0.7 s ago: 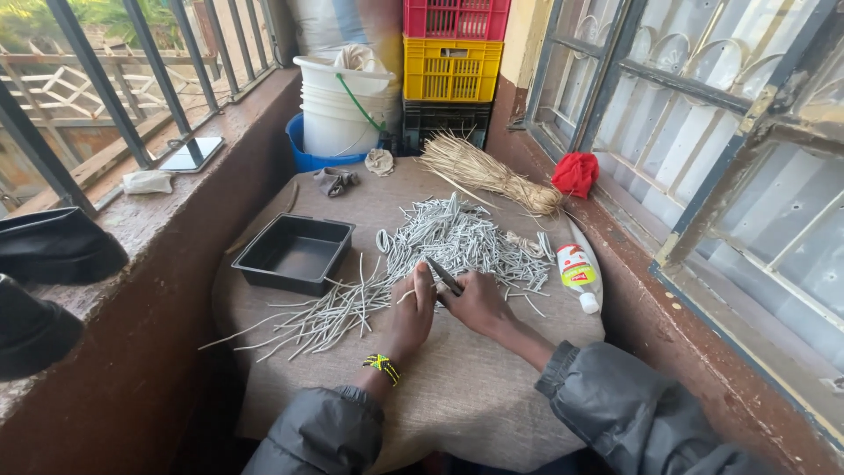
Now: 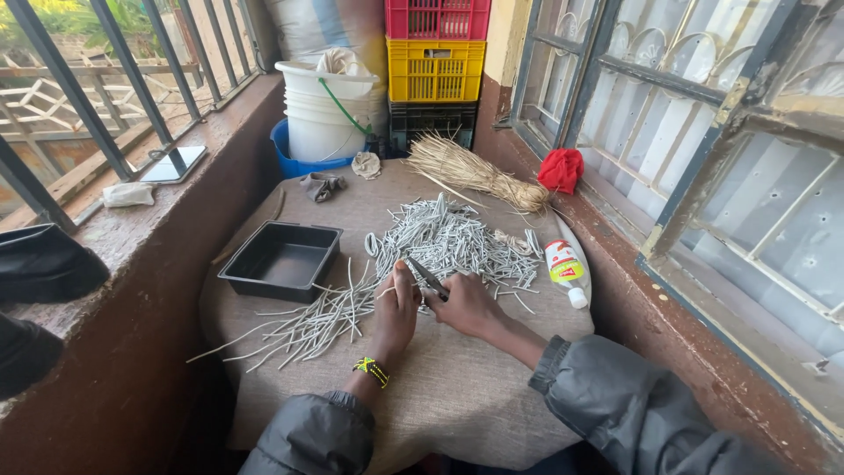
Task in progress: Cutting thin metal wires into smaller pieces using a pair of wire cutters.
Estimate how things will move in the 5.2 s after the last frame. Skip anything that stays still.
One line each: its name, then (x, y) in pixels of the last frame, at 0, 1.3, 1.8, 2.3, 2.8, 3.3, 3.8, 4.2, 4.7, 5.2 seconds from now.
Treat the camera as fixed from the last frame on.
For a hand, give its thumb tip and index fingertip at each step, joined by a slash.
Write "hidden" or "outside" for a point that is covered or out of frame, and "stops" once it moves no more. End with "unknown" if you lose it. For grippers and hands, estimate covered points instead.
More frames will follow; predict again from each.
black wire cutters: (427, 278) (416, 285) (429, 290) (424, 302) (460, 294) (472, 296) (470, 295) (469, 297) (496, 282) (491, 286)
thin grey wire strand: (388, 292) (372, 288) (359, 282) (349, 283) (330, 282) hidden hidden hidden hidden hidden
left hand: (398, 266)/(418, 300) (383, 262)/(403, 294) (374, 260)/(396, 295) (368, 256)/(376, 287) (336, 290)/(332, 248) (391, 284)/(394, 274) (378, 266)/(393, 262) (392, 277)/(410, 272) (382, 277)/(394, 265) (375, 277)/(386, 266)
right hand: (421, 297)/(439, 317) (419, 302)/(440, 317) (419, 302)/(419, 319) (421, 298)/(430, 318) (460, 283)/(444, 288) (471, 285)/(456, 290) (470, 286)/(454, 293) (470, 288)/(454, 295) (499, 272)/(482, 271) (493, 275)/(478, 279)

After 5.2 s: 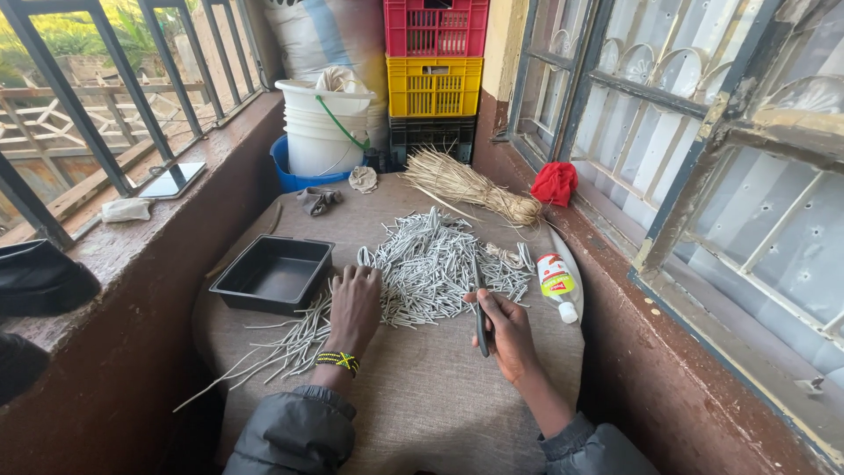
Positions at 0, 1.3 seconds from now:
left hand: (366, 293)/(377, 282) (448, 303)/(463, 279)
right hand: (480, 292)/(465, 296) (514, 253)/(516, 238)

